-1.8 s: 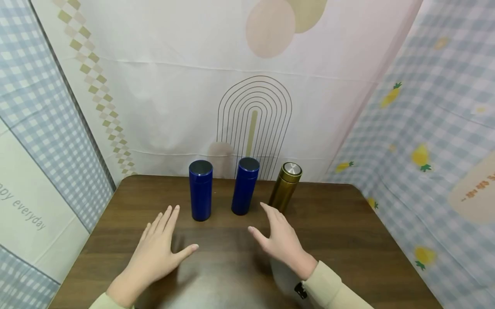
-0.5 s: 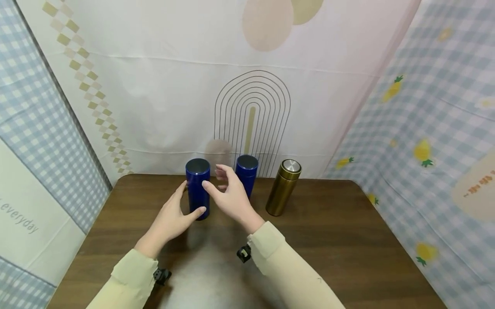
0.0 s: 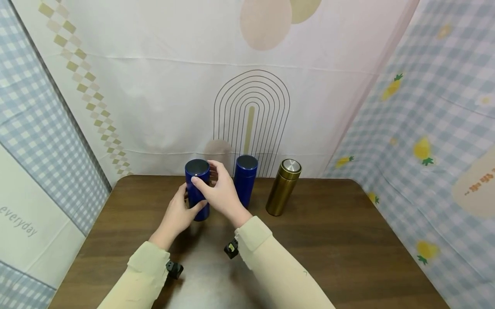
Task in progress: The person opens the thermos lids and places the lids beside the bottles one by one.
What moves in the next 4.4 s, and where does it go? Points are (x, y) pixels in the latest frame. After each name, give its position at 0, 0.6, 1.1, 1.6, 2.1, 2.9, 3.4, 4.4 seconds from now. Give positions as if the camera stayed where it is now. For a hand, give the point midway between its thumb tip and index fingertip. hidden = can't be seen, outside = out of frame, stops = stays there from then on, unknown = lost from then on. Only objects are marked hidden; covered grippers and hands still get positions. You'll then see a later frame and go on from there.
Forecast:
blue thermos bottle: (198, 195) (199, 200) (205, 211) (207, 216) (209, 226) (201, 229) (202, 234) (201, 238)
blue thermos lid with black top: (197, 170) (199, 176) (212, 193) (224, 200) (238, 208) (238, 218) (236, 221) (237, 223)
left hand: (201, 190) (202, 195) (207, 205) (212, 214) (212, 224) (206, 228) (206, 232) (206, 236)
right hand: (203, 169) (203, 176) (210, 194) (220, 201) (235, 207) (236, 212) (234, 215) (233, 219)

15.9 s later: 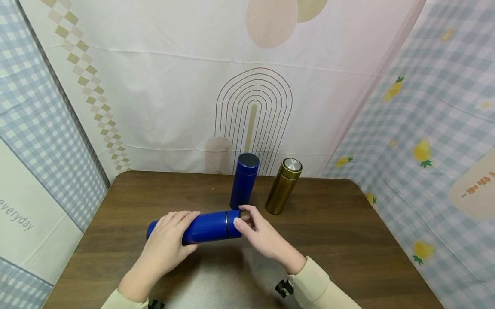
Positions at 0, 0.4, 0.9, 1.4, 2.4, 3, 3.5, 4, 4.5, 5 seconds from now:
blue thermos bottle: (191, 229) (190, 230) (191, 230) (191, 230) (192, 232) (193, 231) (192, 231) (191, 231) (190, 217) (182, 202)
left hand: (201, 228) (201, 229) (201, 229) (202, 230) (203, 231) (204, 231) (204, 231) (200, 230) (191, 217) (186, 199)
right hand: (238, 215) (237, 221) (236, 218) (236, 220) (235, 223) (237, 222) (236, 224) (235, 228) (239, 229) (226, 227)

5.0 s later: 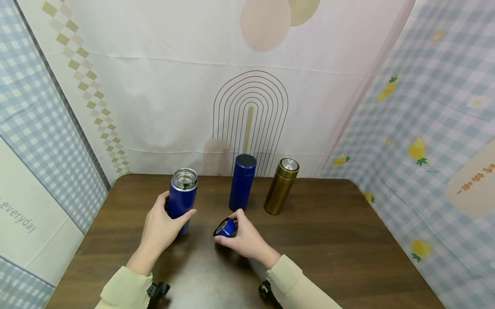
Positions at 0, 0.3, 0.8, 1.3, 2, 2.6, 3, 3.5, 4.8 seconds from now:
blue thermos bottle: (181, 203) (179, 202) (178, 198) (181, 187) stops
blue thermos lid with black top: (226, 229) (217, 229) (211, 229) (215, 232) (203, 229) (203, 228) (203, 228) (207, 233) (207, 233)
left hand: (185, 200) (183, 199) (183, 197) (184, 187) (184, 184) (184, 184) (184, 184) (181, 195) (229, 191)
right hand: (224, 227) (216, 228) (211, 230) (213, 233) (205, 231) (204, 230) (205, 230) (223, 220) (255, 172)

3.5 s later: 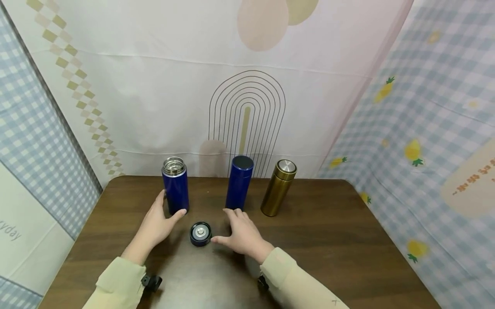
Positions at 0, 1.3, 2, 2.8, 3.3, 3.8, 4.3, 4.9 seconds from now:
blue thermos bottle: (239, 185) (239, 185) (238, 187) (232, 191) (225, 199) (215, 213) (209, 218) (207, 221)
left hand: (176, 198) (225, 193) (236, 192) (235, 199) (229, 206) (215, 215) (210, 218) (210, 221)
right hand: (220, 223) (252, 174) (244, 167) (238, 182) (241, 186) (242, 199) (239, 201) (238, 204)

